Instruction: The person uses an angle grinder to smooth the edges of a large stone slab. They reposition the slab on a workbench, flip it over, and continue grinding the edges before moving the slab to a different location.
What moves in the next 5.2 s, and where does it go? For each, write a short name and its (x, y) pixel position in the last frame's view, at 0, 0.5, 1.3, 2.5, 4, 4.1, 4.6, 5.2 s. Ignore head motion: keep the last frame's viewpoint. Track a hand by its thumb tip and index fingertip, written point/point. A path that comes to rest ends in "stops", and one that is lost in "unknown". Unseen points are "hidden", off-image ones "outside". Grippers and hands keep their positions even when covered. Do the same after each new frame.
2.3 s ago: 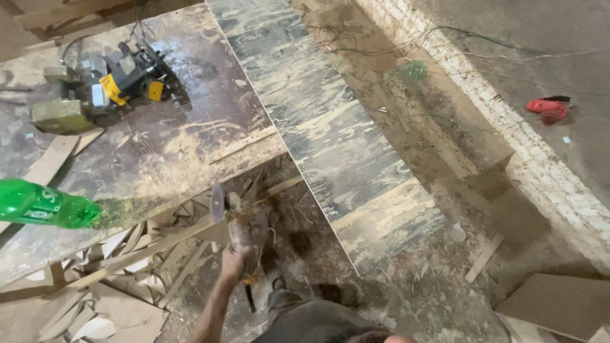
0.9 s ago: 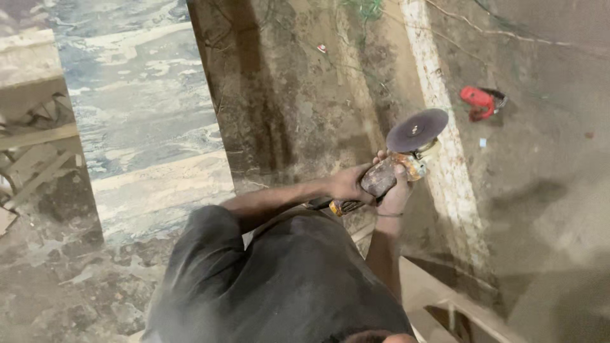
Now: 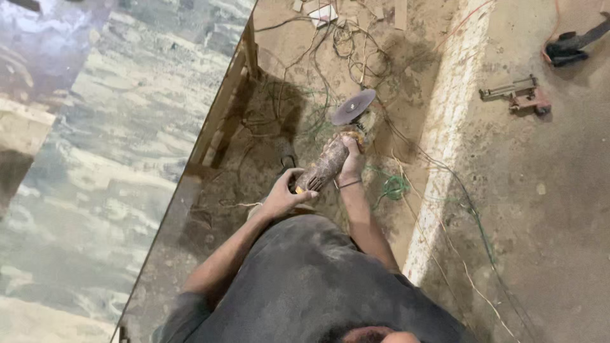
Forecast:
angle grinder: (333, 155) (357, 20) outside outside outside outside outside outside
left hand: (316, 194)/(306, 169) (334, 49)/(317, 40) outside outside outside outside outside outside
right hand: (347, 137)/(339, 135) (373, 1)/(374, 4) outside outside outside outside outside outside

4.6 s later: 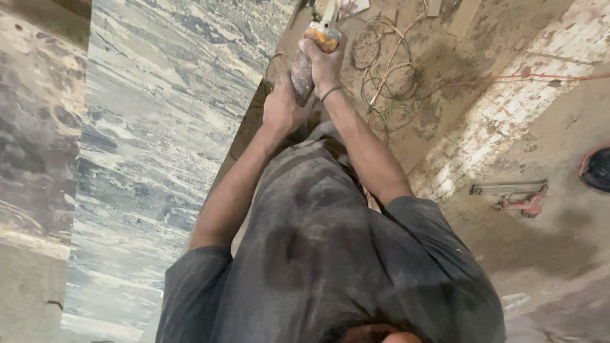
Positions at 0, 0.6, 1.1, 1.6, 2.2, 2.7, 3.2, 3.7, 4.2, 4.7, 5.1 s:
angle grinder: (311, 59) (277, 132) (338, 9) (297, 77) (250, 168) (287, 125) (304, 67) (272, 130) (266, 158) (274, 122) (246, 182)
left hand: (317, 97)/(290, 68) (286, 165)/(263, 139) (339, 53)/(318, 9) (302, 112)/(277, 82) (258, 198)/(238, 177) (294, 157)/(270, 127) (309, 101)/(284, 64) (279, 161)/(255, 135) (277, 183)/(253, 158) (280, 152)/(260, 123) (253, 208)/(234, 189)
right hand: (298, 27)/(326, 12) (265, 113)/(283, 99) unknown

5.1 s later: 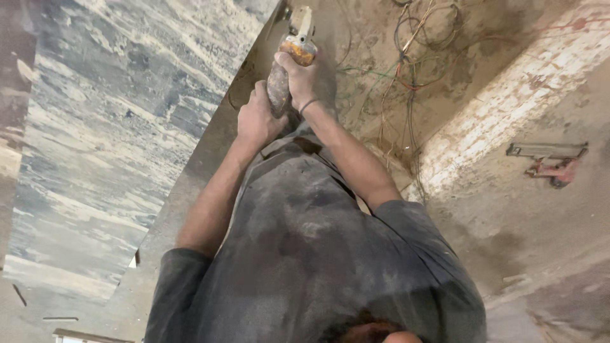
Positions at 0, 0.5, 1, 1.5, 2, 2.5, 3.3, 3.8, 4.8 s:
angle grinder: (287, 70) (304, 67) (316, 17) (263, 112) (325, 25) (306, 32) (267, 109) (297, 48) (250, 136)
left hand: (287, 115)/(265, 85) (312, 107)/(284, 75) (321, 61)/(294, 19) (268, 151)/(246, 123) (327, 67)/(304, 26) (306, 77)/(284, 33) (274, 142)/(251, 112) (300, 86)/(276, 52) (256, 167)/(235, 141)
right hand: (275, 47)/(289, 39) (295, 34)/(302, 26) unknown

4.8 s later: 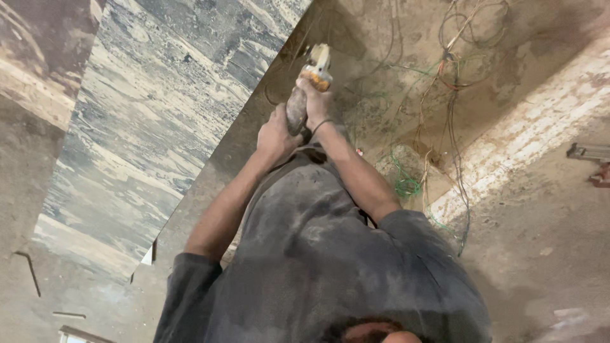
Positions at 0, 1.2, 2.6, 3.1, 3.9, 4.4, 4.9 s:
angle grinder: (304, 95) (264, 147) (239, 175) (280, 125) (245, 161) (268, 145) (267, 131)
left hand: (305, 132)/(286, 103) (267, 181)/(249, 153) (243, 206)/(226, 184) (279, 156)/(263, 126) (247, 192)/(230, 170) (268, 176)/(252, 149) (267, 161)/(249, 134)
right hand: (295, 69)/(299, 67) (254, 129)/(263, 122) (229, 162)/(235, 157) (273, 103)/(285, 97) (235, 150)/(251, 140) (261, 128)/(272, 120) (261, 111)/(269, 107)

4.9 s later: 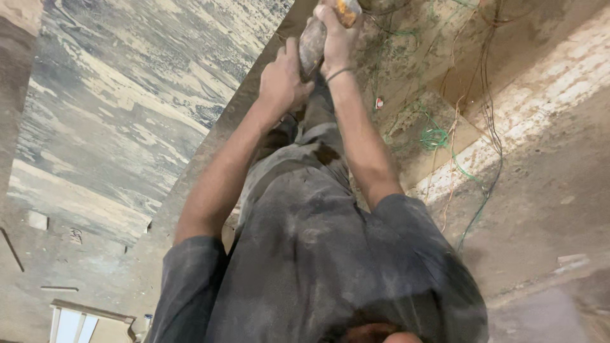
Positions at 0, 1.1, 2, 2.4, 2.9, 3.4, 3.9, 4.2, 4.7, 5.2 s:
angle grinder: (321, 35) (325, 25) (249, 147) (293, 90) (258, 117) (236, 160) (310, 134) (308, 154) (287, 133) (271, 125)
grey marbled stone slab: (129, 100) (129, 100) (129, 100) (129, 100) (129, 100) (129, 100) (108, 142) (104, 142) (148, 142) (141, 147)
left hand: (316, 81)/(294, 42) (321, 72)/(300, 33) (253, 181)/(234, 157) (286, 129)/(270, 100) (258, 155)/(239, 126) (238, 194)/(219, 168) (104, 183)/(85, 207) (95, 195)/(101, 199) (134, 209)/(145, 207) (130, 211)/(142, 207)
right hand: (320, 1)/outside outside (242, 134)/(249, 125) (287, 67)/(287, 64) (252, 102)/(257, 96) (232, 147)/(239, 138) (322, 116)/(319, 112) (318, 137)/(313, 135) (290, 115)/(289, 111) (274, 103)/(277, 99)

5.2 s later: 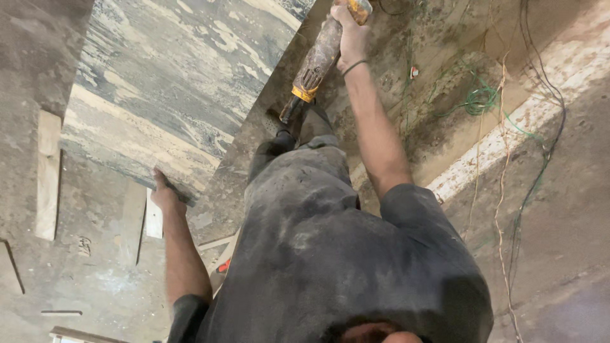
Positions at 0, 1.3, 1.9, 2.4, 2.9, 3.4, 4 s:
angle grinder: (328, 45) (337, 40) (307, 75) (269, 137) (309, 81) (273, 128) (276, 139)
grey marbled stone slab: (172, 86) (154, 96) stops
left hand: (153, 170)/(164, 173) (332, 87)/(309, 48) (305, 117)/(287, 82) (279, 176)/(256, 150) (304, 126)/(286, 97) (278, 168)/(254, 141) (274, 177)/(257, 150)
right hand: (335, 9)/(336, 9) (343, 7)/(345, 5) (304, 52)/(308, 51) (261, 122)/(265, 115) (303, 63)/(304, 62) (265, 114)/(273, 108) (270, 124)/(273, 120)

